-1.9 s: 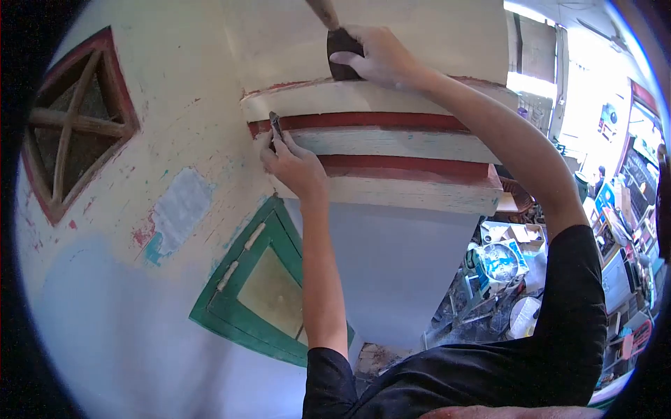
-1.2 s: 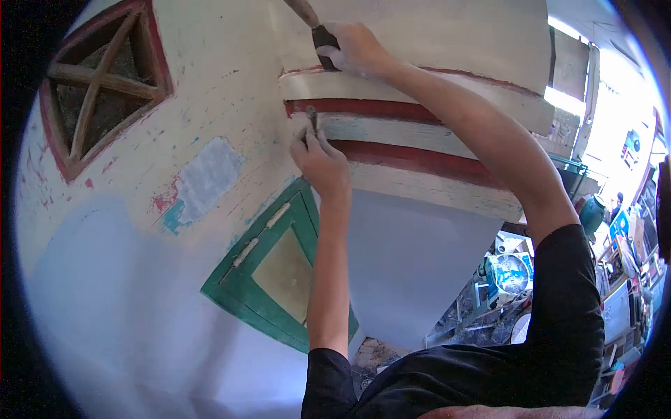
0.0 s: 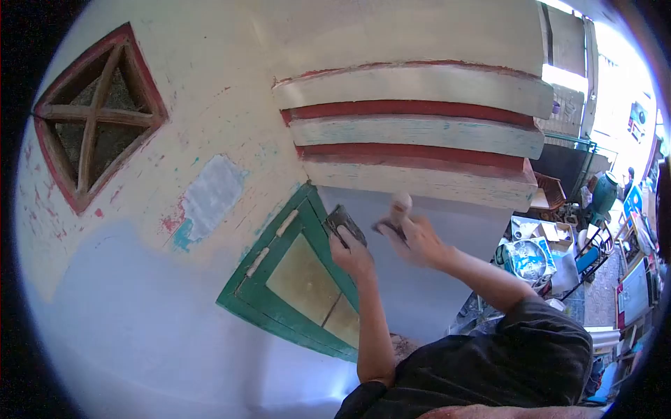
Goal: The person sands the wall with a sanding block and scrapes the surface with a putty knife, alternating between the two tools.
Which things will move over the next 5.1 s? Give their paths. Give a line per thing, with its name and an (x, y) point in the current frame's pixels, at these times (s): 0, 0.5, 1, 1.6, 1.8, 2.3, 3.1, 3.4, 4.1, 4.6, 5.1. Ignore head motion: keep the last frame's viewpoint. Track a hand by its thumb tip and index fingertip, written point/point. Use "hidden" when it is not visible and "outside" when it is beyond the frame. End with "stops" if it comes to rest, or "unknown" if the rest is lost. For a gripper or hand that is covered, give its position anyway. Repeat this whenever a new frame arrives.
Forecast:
dark gray folded sanding pad: (344, 225) (354, 166) (381, 141) (365, 124) (364, 125) (333, 135) (330, 204) (332, 214) (340, 203) (335, 208) (345, 155)
putty knife with wooden handle: (395, 220) (456, 269) (460, 272) (452, 271) (444, 269) (470, 266) (413, 126) (409, 126) (379, 124) (422, 176) (506, 201)
left hand: (340, 228)/(342, 227) (343, 160)/(343, 159) (354, 123)/(361, 117) (354, 110)/(353, 105) (353, 113)/(353, 108) (322, 126)/(321, 123) (320, 195)/(318, 189) (320, 204)/(316, 198) (333, 191)/(330, 185) (325, 199)/(324, 194) (347, 150)/(342, 149)
right hand: (384, 232)/(385, 225) (446, 272)/(447, 273) (451, 276)/(454, 280) (443, 277)/(444, 279) (436, 275)/(437, 277) (459, 269)/(459, 272) (410, 116)/(412, 115) (425, 115)/(421, 117) (384, 110)/(377, 120) (421, 172)/(418, 174) (502, 203)/(507, 197)

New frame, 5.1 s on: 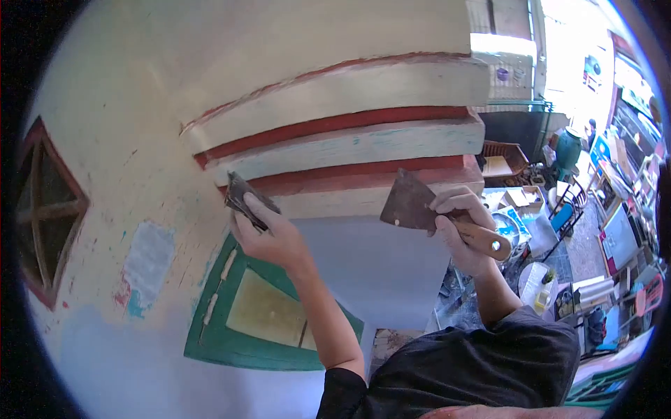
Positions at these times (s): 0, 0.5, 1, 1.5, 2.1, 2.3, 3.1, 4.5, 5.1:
dark gray folded sanding pad: (250, 200) (434, 172) (402, 169) (424, 253) (440, 288) (429, 294) (416, 298) (489, 84) (489, 98)
putty knife with wooden handle: (440, 217) (505, 225) (517, 225) (473, 259) (461, 264) (446, 268) (410, 269) (366, 195) (370, 197)
left hand: (249, 196)/(248, 193) (421, 191)/(433, 162) (404, 181)/(404, 162) (419, 244)/(425, 247) (434, 275)/(440, 272) (432, 286)/(433, 278) (413, 289)/(405, 260) (385, 190)/(376, 181) (378, 188)/(377, 181)
right hand: (436, 219)/(440, 212) (515, 219)/(515, 216) (527, 223)/(531, 212) (468, 255)/(477, 260) (456, 261)/(459, 258) (439, 266)/(447, 259) (406, 286)/(402, 290) (464, 97)/(481, 78) (479, 88)/(487, 81)

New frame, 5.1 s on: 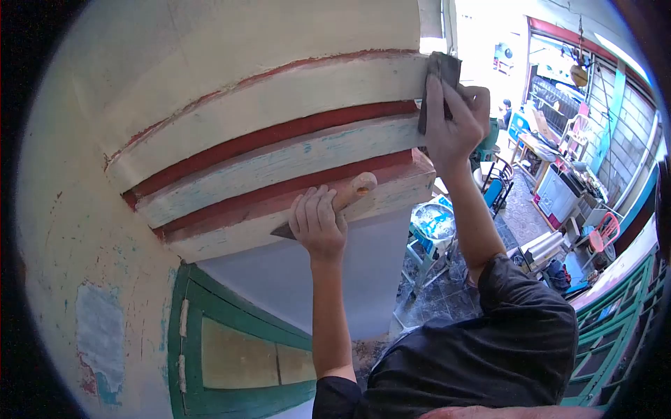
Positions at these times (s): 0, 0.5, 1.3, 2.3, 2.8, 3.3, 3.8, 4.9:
dark gray folded sanding pad: (440, 89) (453, 50) (472, 37) (438, 93) (433, 82) (440, 52) (435, 76) (440, 49)
right hand: (431, 81)/(438, 74) (444, 39)/(449, 35) (474, 18)/(472, 26) (425, 96)/(431, 92) (423, 83)/(430, 79) (429, 51)/(438, 51) (425, 77)/(430, 70) (428, 51)/(434, 48)

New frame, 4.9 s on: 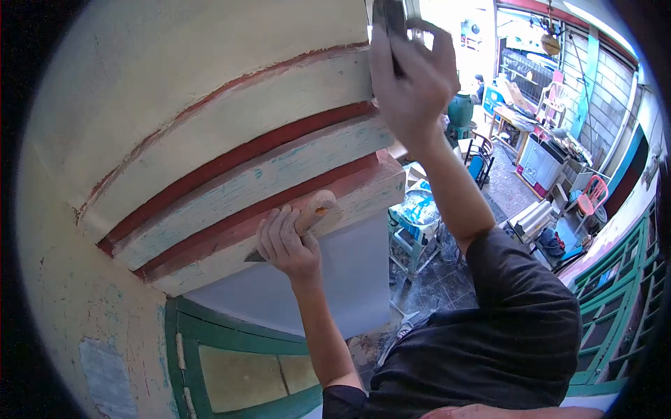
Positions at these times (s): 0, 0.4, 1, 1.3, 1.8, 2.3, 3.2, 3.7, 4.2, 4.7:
dark gray folded sanding pad: (391, 37) (400, 27) (388, 80) (416, 13) (389, 34) (356, 83) (376, 59) (386, 30) (366, 54) (344, 74)
right hand: (376, 42)/(385, 36) (387, 17)/(389, 15) (377, 79)/(379, 76) outside (376, 23)/(383, 24) (351, 84)/(360, 81) (361, 65)/(368, 64) (375, 34)/(381, 41) (357, 55)/(361, 58) (331, 84)/(341, 87)

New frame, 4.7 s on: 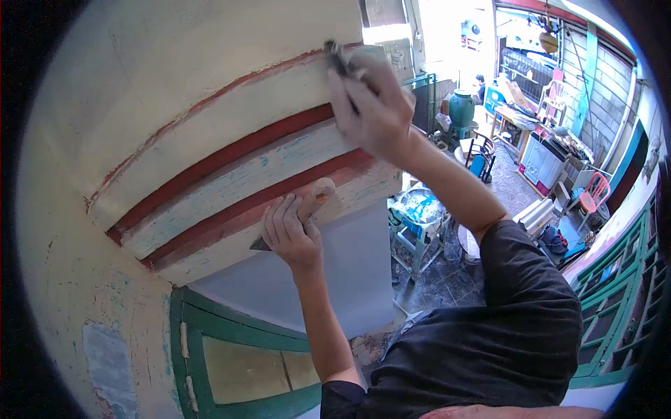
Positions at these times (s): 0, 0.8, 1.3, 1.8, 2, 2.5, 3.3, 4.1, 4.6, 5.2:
dark gray folded sanding pad: (342, 70) (338, 58) (409, 40) (396, 62) (403, 67) (406, 80) (380, 72) (361, 74) (362, 81) (348, 73)
right hand: (330, 79)/(339, 81) (325, 76)/(335, 77) (415, 28)/(443, 16) (405, 46)/(398, 25) (420, 51)/(403, 25) (412, 68)/(396, 45) (364, 86)/(372, 64) (362, 94)/(357, 75) (362, 105)/(362, 80) (348, 97)/(342, 76)

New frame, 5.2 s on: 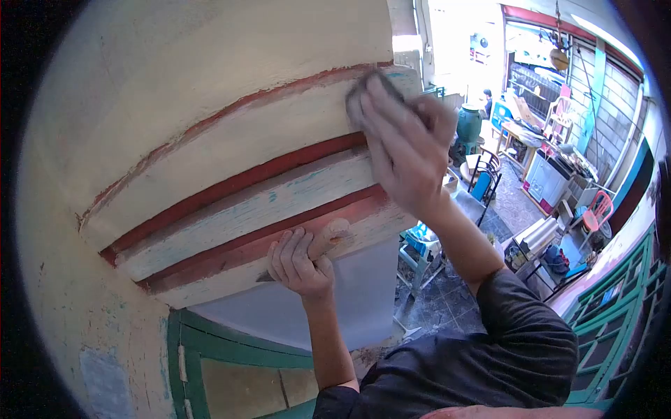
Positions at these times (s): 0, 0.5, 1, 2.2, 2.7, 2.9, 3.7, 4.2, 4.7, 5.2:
dark gray folded sanding pad: (375, 100) (374, 83) (368, 135) (351, 90) (368, 134) (406, 75) (341, 144) (342, 80) (331, 121) (337, 131)
right hand: (373, 127)/(369, 103) (377, 113)/(365, 84) (377, 148)/(358, 127) (356, 128)/(337, 100) (377, 149)/(359, 130) (404, 108)/(387, 84) (364, 154)/(342, 137) (349, 114)/(328, 80) (342, 151)/(325, 121) (345, 154)/(325, 131)

